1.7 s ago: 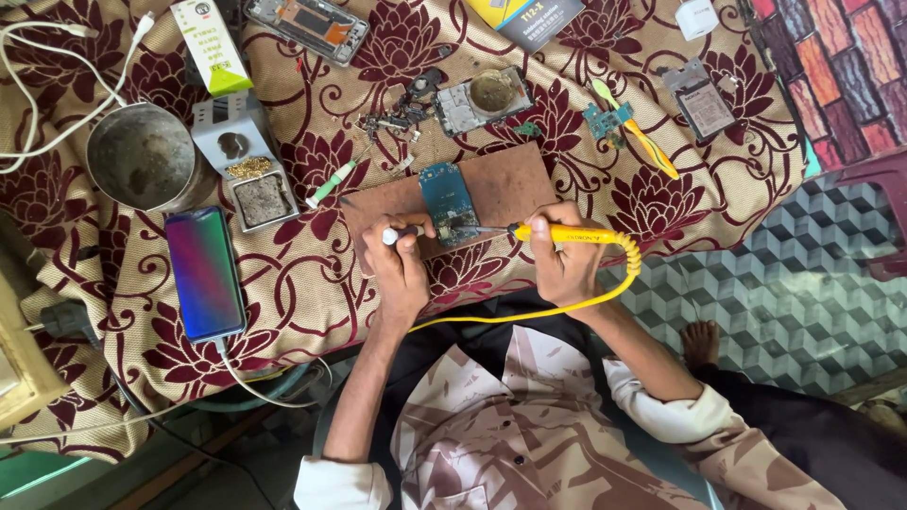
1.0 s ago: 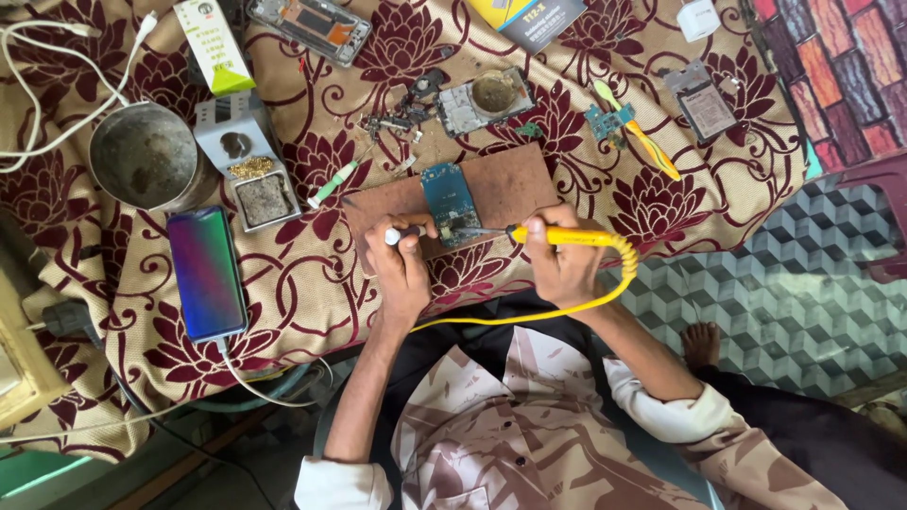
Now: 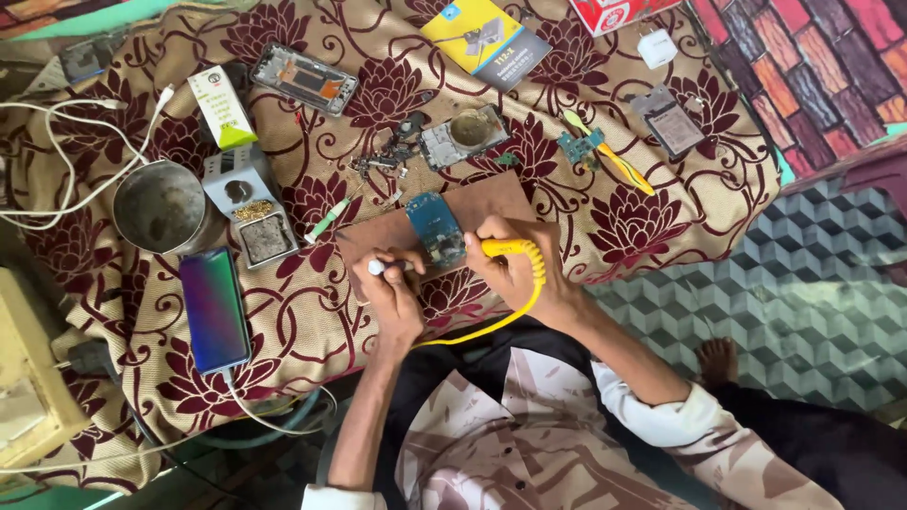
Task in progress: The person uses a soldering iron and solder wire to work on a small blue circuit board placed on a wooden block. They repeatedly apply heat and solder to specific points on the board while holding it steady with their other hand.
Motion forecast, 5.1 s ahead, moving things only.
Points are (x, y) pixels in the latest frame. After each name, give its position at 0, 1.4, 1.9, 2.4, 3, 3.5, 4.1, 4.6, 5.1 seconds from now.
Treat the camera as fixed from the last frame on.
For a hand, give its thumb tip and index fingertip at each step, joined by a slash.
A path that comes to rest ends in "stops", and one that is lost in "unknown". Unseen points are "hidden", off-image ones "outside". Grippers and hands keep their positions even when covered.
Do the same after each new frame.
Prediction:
yellow soldering iron: (495, 248) (502, 282) (509, 291) (518, 265) (515, 277) (527, 261) (603, 190) (542, 153) (540, 143)
small blue circuit board: (437, 229) (431, 230) (406, 256) (425, 250) stops
white-capped precision screwdriver: (385, 265) (408, 187) (357, 242) (351, 233) (335, 234) (336, 243) (342, 249) (342, 243) (343, 239)
left hand: (391, 268)/(391, 258) (403, 193)/(404, 197) (366, 250)/(352, 247) (357, 244)/(359, 236) (340, 229)/(356, 214) (338, 242)/(358, 220) (345, 246)/(364, 228) (346, 240)/(365, 226) (346, 239)/(367, 228)
right hand: (467, 237)/(487, 245) (471, 269)/(487, 273) (475, 276)/(491, 276) (485, 253)/(501, 259) (483, 264)/(499, 269) (496, 253)/(512, 256) (614, 181)/(606, 184) (533, 140)/(535, 148) (530, 138)/(534, 145)

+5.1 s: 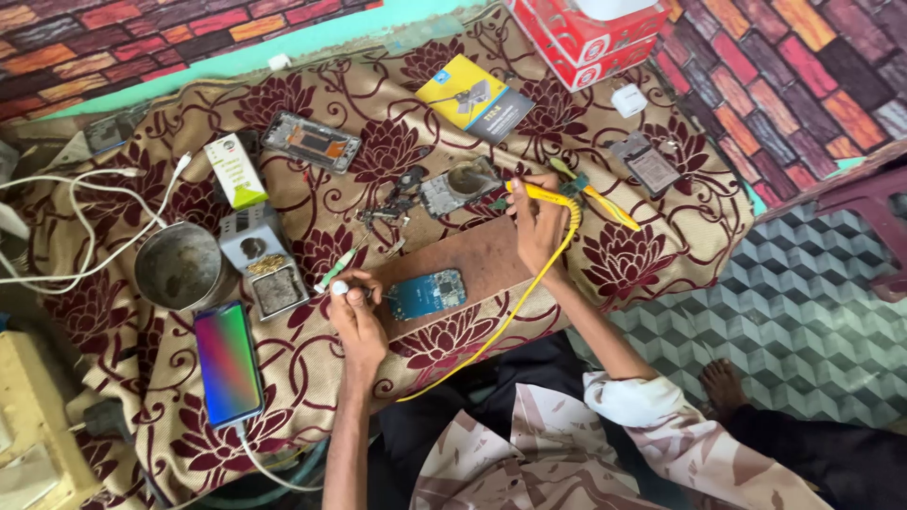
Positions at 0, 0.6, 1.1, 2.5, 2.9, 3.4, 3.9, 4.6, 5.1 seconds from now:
yellow soldering iron: (527, 190) (553, 250) (553, 256) (559, 265) stops
white-capped precision screwdriver: (347, 289) (341, 295) (347, 321) (355, 327) stops
left hand: (350, 288)/(369, 277) (348, 293)/(362, 283) (355, 321)/(362, 305) (364, 323)/(370, 312) stops
right hand: (518, 186)/(522, 191) (556, 251)/(545, 244) (559, 249)/(548, 252) (567, 252)/(556, 261) (564, 255)/(553, 264) (561, 253)/(552, 264) (561, 253)/(553, 264) (562, 248)/(551, 259) (558, 255)/(551, 266)

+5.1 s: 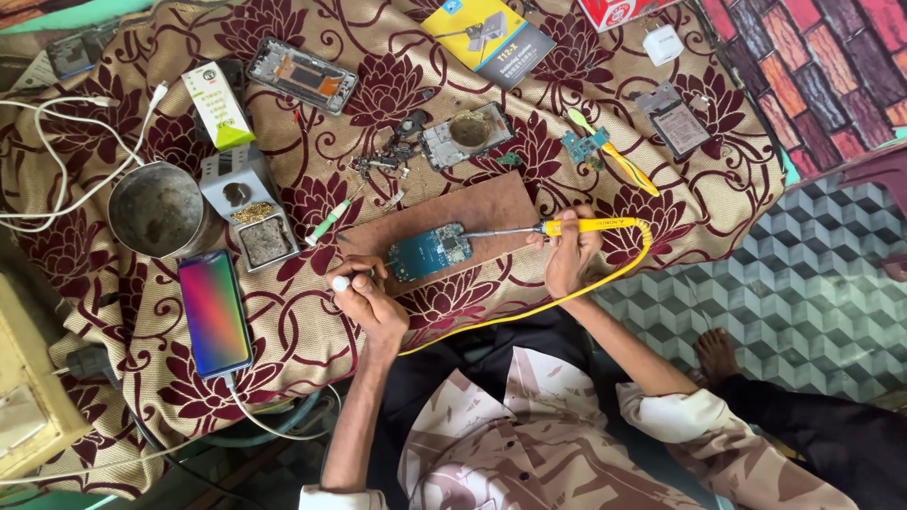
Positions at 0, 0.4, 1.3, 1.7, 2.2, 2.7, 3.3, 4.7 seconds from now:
yellow soldering iron: (564, 227) (564, 235) (540, 229) (577, 162) (542, 150) (570, 160) (562, 223) (555, 233)
white-capped precision screwdriver: (349, 280) (351, 282) (359, 275) (358, 267) (361, 265) (360, 271) (346, 283) (346, 287)
right hand: (568, 214)/(558, 226) (563, 221)/(559, 234) (520, 222)/(533, 232) (573, 153)/(568, 152) (534, 131)/(527, 140) (574, 152)/(561, 145) (573, 216)/(551, 218) (564, 227)/(546, 230)

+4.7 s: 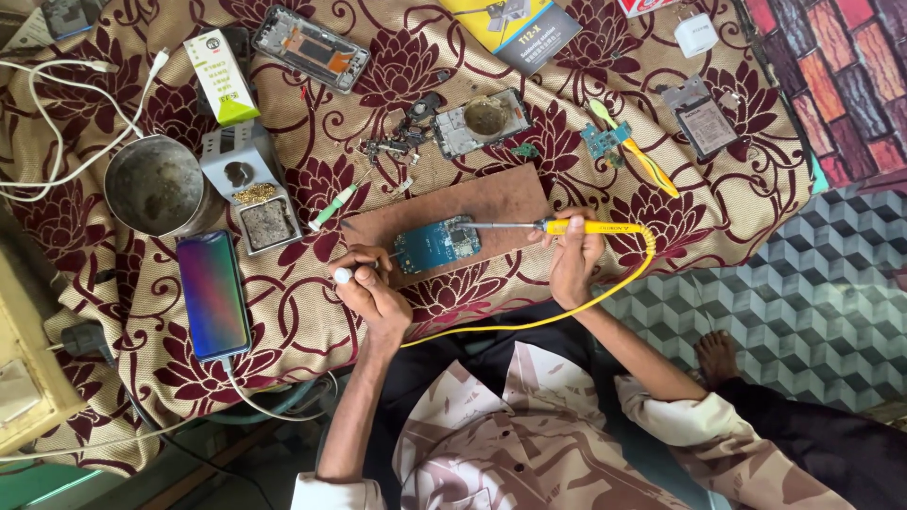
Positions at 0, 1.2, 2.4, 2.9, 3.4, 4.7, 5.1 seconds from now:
yellow soldering iron: (567, 227) (568, 221) (582, 223) (577, 225) (574, 221) (546, 279) (546, 312)
white-capped precision screwdriver: (350, 272) (352, 270) (355, 270) (355, 268) (361, 263) (374, 267) (369, 266)
left hand: (362, 268)/(370, 257) (363, 266)/(371, 255) (365, 267)/(373, 256) (366, 264)/(374, 253) (371, 260)/(379, 250) (386, 262)/(391, 252) (383, 263)/(388, 248)
right hand: (577, 221)/(558, 222) (579, 213)/(559, 214) (594, 210)/(576, 214) (587, 212)/(573, 222) (576, 208)/(570, 220) (526, 262)/(534, 260) (531, 306)/(537, 290)

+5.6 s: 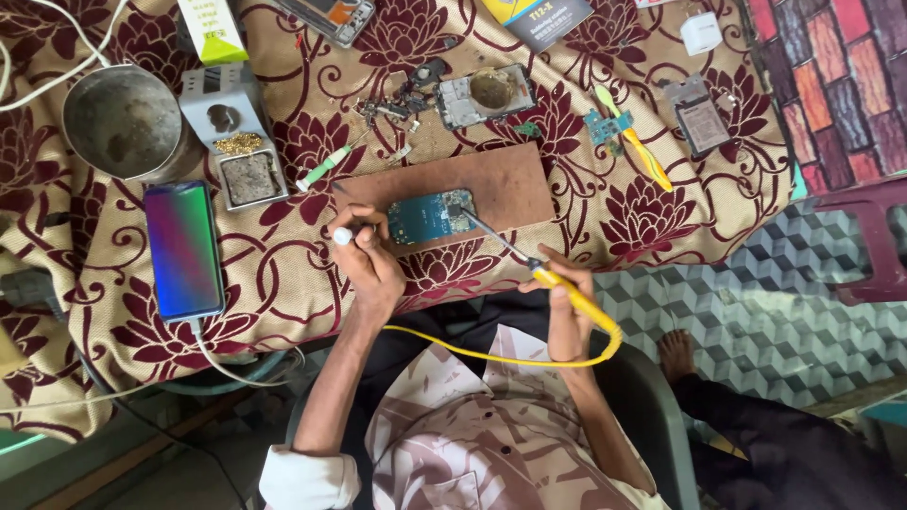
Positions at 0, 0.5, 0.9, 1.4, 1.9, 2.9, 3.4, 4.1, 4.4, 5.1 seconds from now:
yellow soldering iron: (554, 285) (536, 265) (563, 286) (527, 318) (505, 329) (558, 287) stops
left hand: (366, 230)/(365, 208) (362, 231)/(363, 212) (360, 229)/(361, 210) (368, 228)/(371, 201) (365, 227)/(368, 196) (370, 234)/(376, 210) (369, 230)/(375, 212) (377, 232)/(384, 216) stops
right hand: (558, 285)/(551, 268) (548, 269)/(528, 261) (575, 289)/(563, 270) (522, 321)/(519, 295) (499, 329)/(495, 307) (575, 290)/(561, 276) (566, 285)/(555, 269) (560, 289)/(552, 270) (555, 293)/(547, 273) (561, 290)/(553, 270)

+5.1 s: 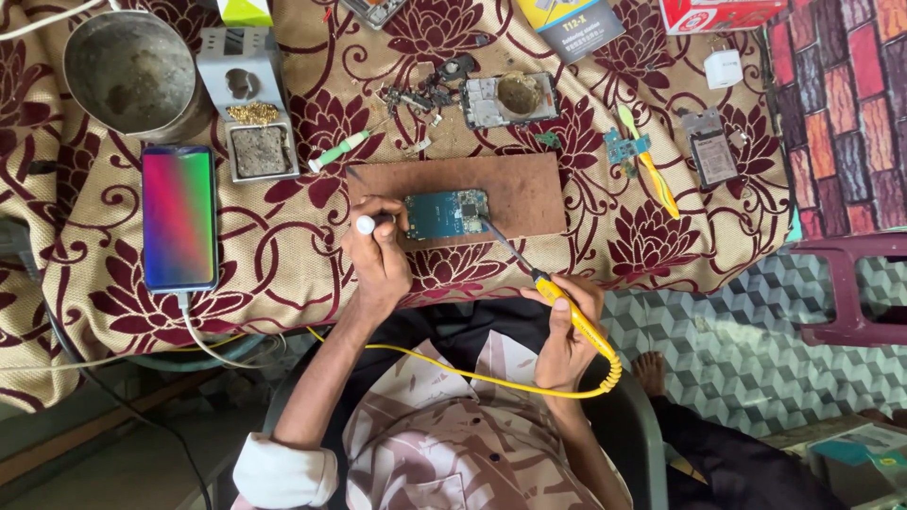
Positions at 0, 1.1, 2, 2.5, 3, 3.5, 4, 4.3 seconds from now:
yellow soldering iron: (554, 296) (554, 248) (599, 215) (573, 143) (573, 139) (576, 129) (579, 182) (580, 212)
white-capped precision screwdriver: (373, 222) (372, 220) (382, 222) (383, 217) (385, 217) (385, 208) (373, 211) (363, 214)
left hand: (385, 224)/(395, 205) (382, 218)/(393, 205) (394, 221)/(398, 209) (393, 214)/(399, 205) (394, 213)/(399, 206) (396, 207)/(399, 200) (382, 214)/(389, 205) (374, 216)/(381, 208)
right hand: (561, 301)/(554, 280) (548, 244)/(545, 229) (602, 207)/(599, 202) (578, 136)/(572, 141) (577, 131)/(567, 132) (581, 123)/(571, 123) (599, 180)/(574, 169) (616, 209)/(574, 203)

